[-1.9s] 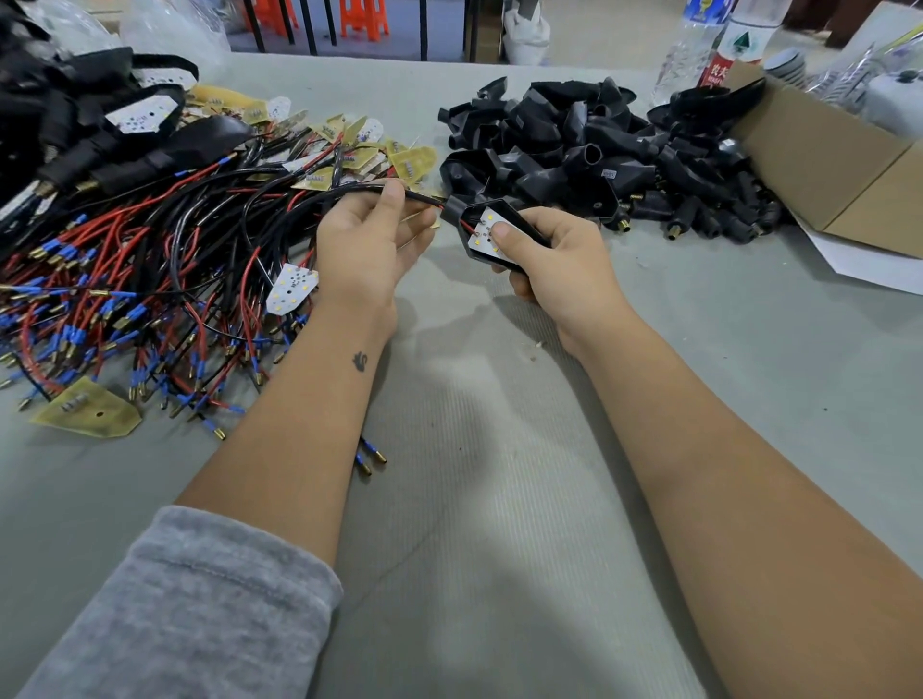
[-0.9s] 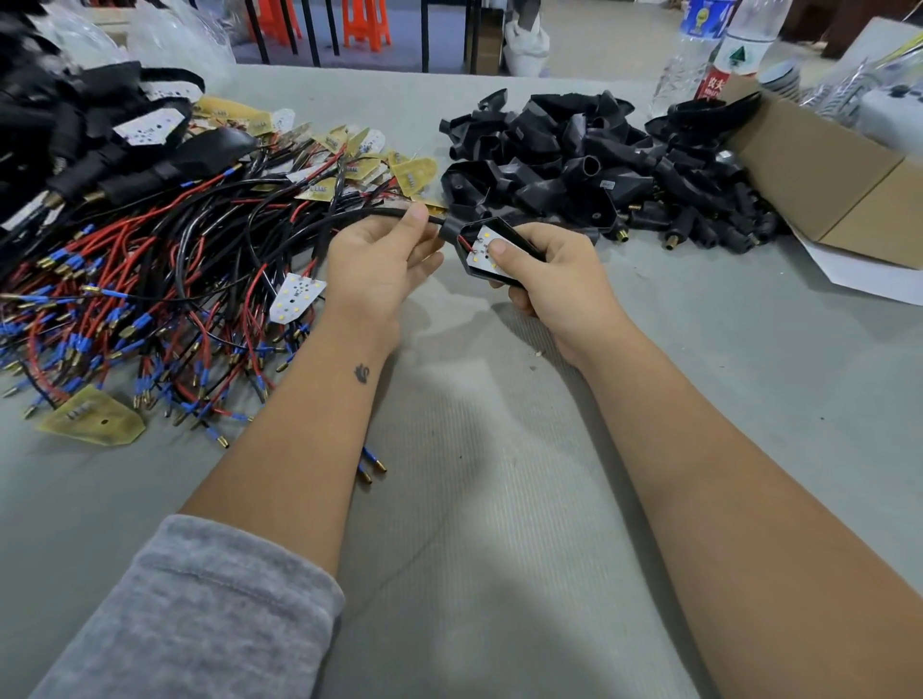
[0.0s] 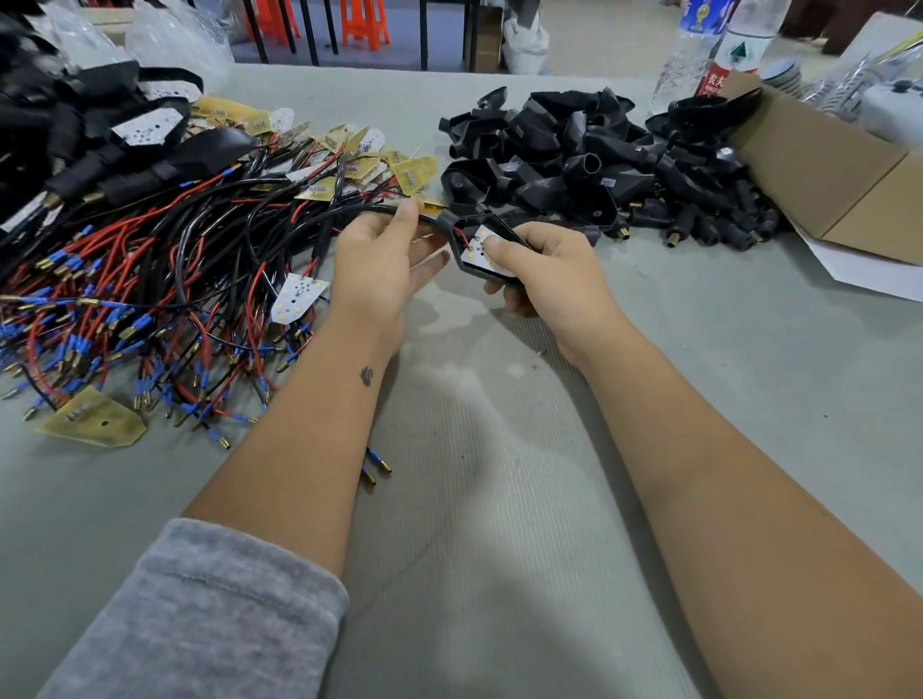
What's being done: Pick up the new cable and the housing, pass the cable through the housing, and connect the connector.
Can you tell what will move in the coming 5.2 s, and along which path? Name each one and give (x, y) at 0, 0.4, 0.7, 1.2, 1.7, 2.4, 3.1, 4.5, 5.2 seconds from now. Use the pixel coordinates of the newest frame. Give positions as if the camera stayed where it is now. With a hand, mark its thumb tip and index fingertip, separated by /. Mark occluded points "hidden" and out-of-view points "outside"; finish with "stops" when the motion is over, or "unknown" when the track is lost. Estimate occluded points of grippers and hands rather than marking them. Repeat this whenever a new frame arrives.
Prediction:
black lamp housing with LED board and cable: (486, 249) (468, 271) (483, 314) (506, 360) (497, 390) (548, 405) (574, 453) (594, 511) (578, 511)
black cylindrical connector stem: hidden hidden hidden hidden hidden hidden hidden (519, 232) (533, 217)
empty black lamp housing: hidden hidden hidden hidden hidden hidden (497, 251) (452, 210) (452, 210)
left hand: (409, 205)/(424, 215) (408, 204)/(439, 218) (465, 219)/(490, 241) (519, 261)/(512, 298) (353, 205)/(390, 196) (333, 212)/(369, 216) (424, 228)/(442, 219) (464, 238)/(485, 250) (466, 224)/(471, 248)
right hand: (490, 241)/(484, 259) (453, 253)/(503, 290) (522, 196)/(487, 249) (500, 227)/(498, 253) (481, 260)/(480, 292) (480, 262)/(472, 292) (515, 273)/(506, 251) (533, 232)/(559, 232) (527, 208)/(531, 223)

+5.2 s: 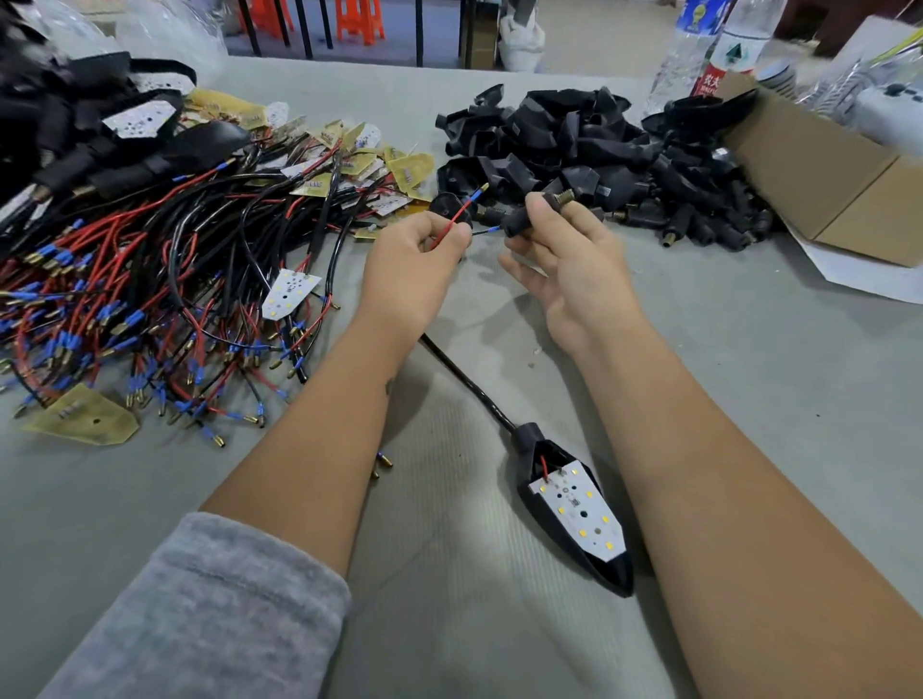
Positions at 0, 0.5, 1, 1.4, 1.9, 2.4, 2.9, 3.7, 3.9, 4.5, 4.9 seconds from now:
black lamp housing with LED board and cable: (574, 509) (573, 508) (575, 511) (575, 513) (577, 515) (576, 512) (563, 507) (554, 510) stops
black cylindrical connector stem: (531, 215) (534, 214) (514, 223) (486, 233) (486, 231) (485, 230) (499, 231) (524, 223) (525, 222) (523, 224) (517, 225)
left hand: (463, 222)/(468, 246) (468, 221)/(473, 240) (477, 234)/(489, 244) (443, 233)/(449, 238) (458, 216)/(472, 229) (454, 216)/(462, 233) (417, 222)/(427, 197) (452, 242)/(480, 234) (449, 238)/(479, 230) (468, 226)/(476, 235) (464, 223)/(472, 231)
right hand: (525, 206)/(529, 220) (544, 199)/(524, 211) (515, 211)/(504, 213) (489, 229)/(479, 223) (510, 208)/(469, 217) (537, 198)/(494, 205) (531, 215)/(502, 216) (555, 215)/(533, 213) (556, 217)/(536, 212) (554, 216)/(531, 211) (549, 207)/(525, 205)

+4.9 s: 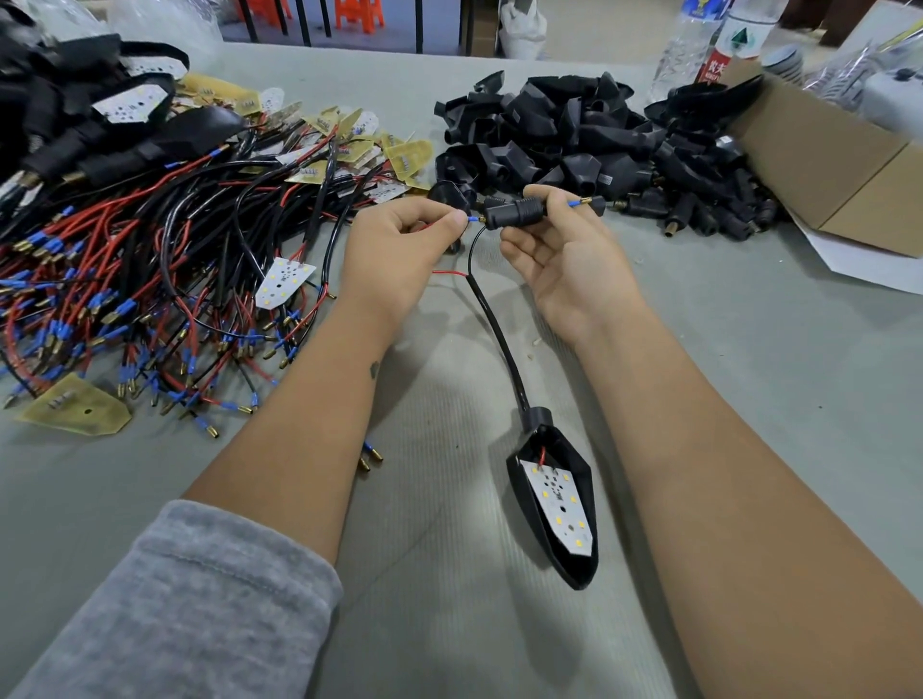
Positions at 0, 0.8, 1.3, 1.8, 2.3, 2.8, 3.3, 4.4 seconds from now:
black lamp housing with LED board and cable: (554, 500) (555, 499) (555, 500) (554, 501) (552, 501) (550, 500) (554, 499) (459, 418)
black cylindrical connector stem: (516, 213) (506, 215) (503, 218) (490, 220) (503, 212) (512, 205) (521, 210) (506, 215)
left hand: (463, 211)/(470, 219) (459, 218)/(466, 230) (467, 222)/(475, 233) (456, 208)/(462, 236) (445, 220)/(459, 217) (464, 225)/(471, 222) (474, 229)/(483, 231) (463, 218)/(476, 220)
right hand: (549, 195)/(525, 192) (541, 200)/(517, 201) (537, 202)/(512, 205) (490, 222)/(501, 203) (499, 211)/(519, 199) (507, 206)/(527, 198) (525, 199)/(527, 195) (516, 186)/(511, 207)

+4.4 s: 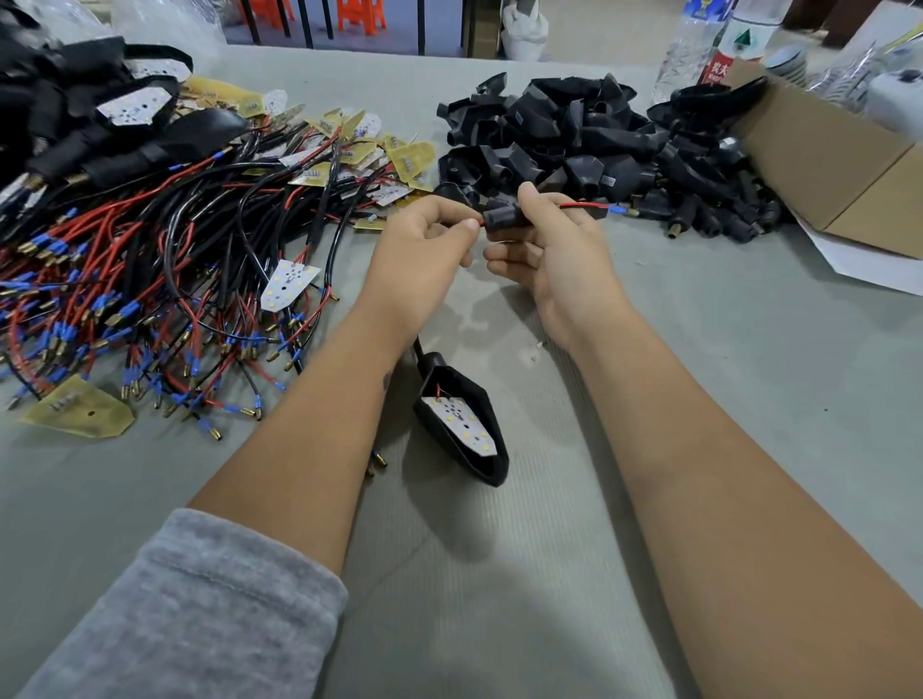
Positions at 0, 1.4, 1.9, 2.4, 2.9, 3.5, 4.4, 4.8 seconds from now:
black lamp housing with LED board and cable: (461, 421) (433, 405) (431, 404) (431, 382) (446, 358) (457, 340) (456, 319) (473, 267)
black cylindrical connector stem: (509, 218) (518, 231) (499, 231) (511, 224) (531, 215) (521, 219) (510, 231) (556, 206)
left hand: (466, 221)/(479, 223) (479, 242)/(481, 222) (465, 231)/(478, 223) (473, 244)/(493, 257) (484, 245)/(502, 272) (489, 247)/(503, 276) (490, 250)/(506, 279) (496, 230)/(497, 261)
right hand: (520, 188)/(514, 209) (523, 197)/(523, 212) (503, 212)/(508, 208) (518, 204)/(522, 206) (538, 193)/(539, 200) (528, 192)/(530, 207) (507, 204)/(510, 213) (569, 184)/(572, 189)

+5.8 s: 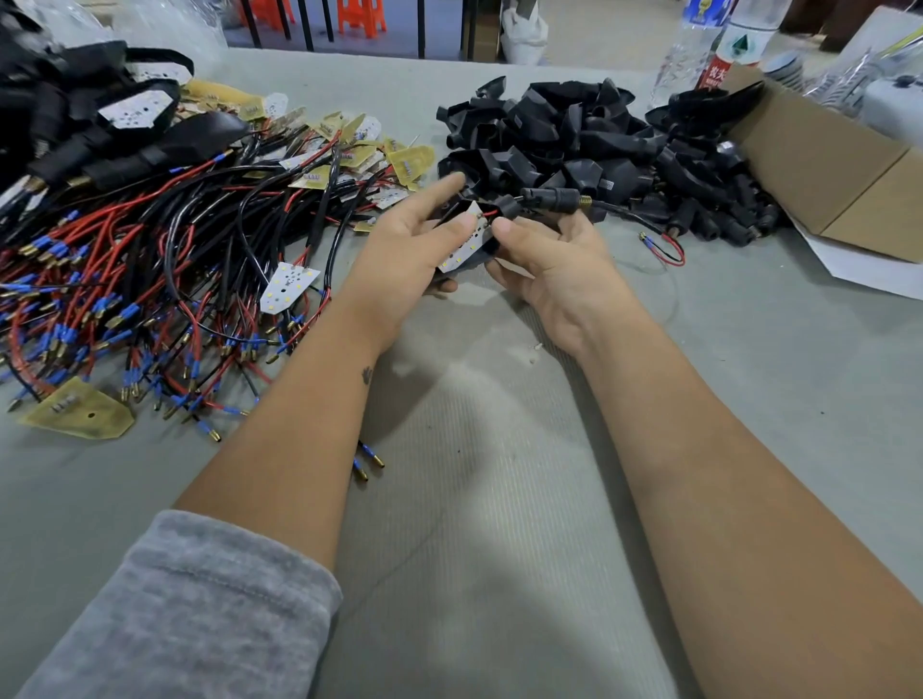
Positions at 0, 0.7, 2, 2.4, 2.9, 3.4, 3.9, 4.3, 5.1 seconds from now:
black lamp housing with LED board and cable: (461, 241) (460, 227) (378, 200) (325, 209) (284, 226) (288, 196) (189, 175) (297, 72) (426, 199)
black cylindrical connector stem: (552, 200) (556, 202) (480, 207) (431, 217) (385, 211) (383, 196) (265, 169) (267, 126) (339, 275)
left hand: (469, 213)/(465, 178) (452, 208)/(465, 203) (357, 170)/(425, 191) (476, 226)/(448, 188) (441, 219)/(401, 190) (440, 203)/(419, 197) (334, 202)/(326, 183) (307, 212)/(338, 185) (334, 317)/(359, 256)
right hand: (489, 226)/(516, 202) (499, 223)/(524, 205) (534, 218)/(537, 208) (495, 226)/(485, 219) (573, 195)/(534, 212) (577, 195)/(547, 228) (469, 292)/(393, 235) (450, 199)/(428, 173) (424, 193)/(417, 208)

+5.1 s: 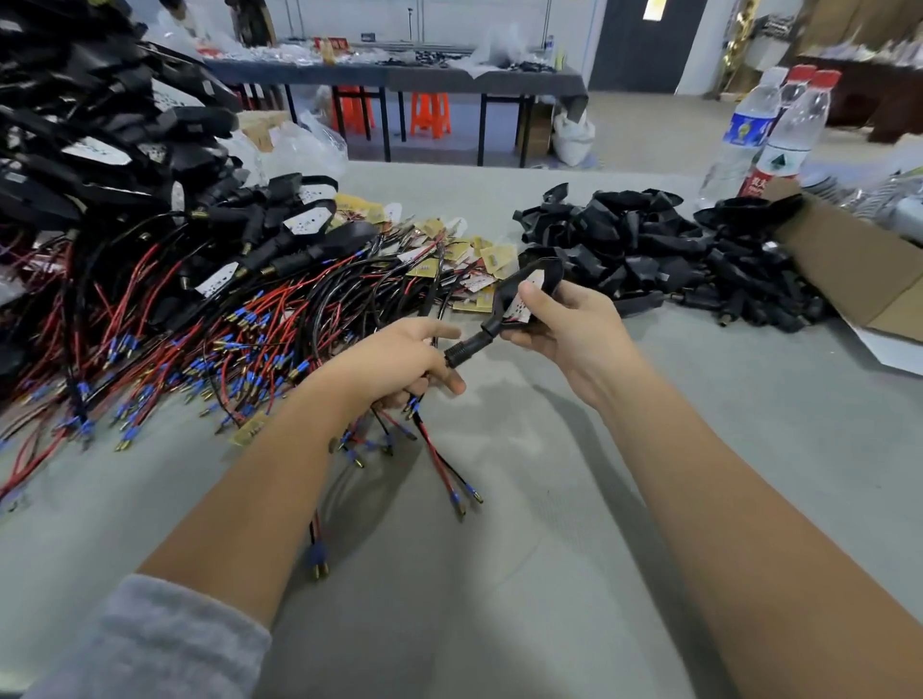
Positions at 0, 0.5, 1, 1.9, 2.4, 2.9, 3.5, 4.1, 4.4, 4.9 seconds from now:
black lamp housing with LED board and cable: (525, 293) (554, 302) (528, 285) (284, 194) (296, 229) stops
black cylindrical connector stem: (467, 347) (492, 340) (456, 311) (359, 296) (296, 286) stops
cable with white LED board: (406, 352) (406, 352) (406, 352) (406, 352) (448, 292) (549, 283) (591, 330) (601, 380) (545, 318) (576, 303)
left hand: (442, 377)/(461, 330) (458, 357)/(490, 334) (435, 335)/(454, 307) (347, 247)/(367, 239) (426, 313)/(432, 302) (542, 330)/(564, 327) (535, 313)/(551, 330) (526, 312)/(540, 314) (432, 273)/(471, 275) (441, 275)/(482, 291)
right hand: (521, 287)/(512, 296) (559, 295)/(533, 309) (520, 279)/(519, 284) (483, 278)/(459, 276) (521, 318)/(506, 318) (577, 286)/(547, 289) (618, 288)/(609, 275) (586, 290)/(566, 292) (549, 321)/(540, 339) (597, 298)/(600, 317)

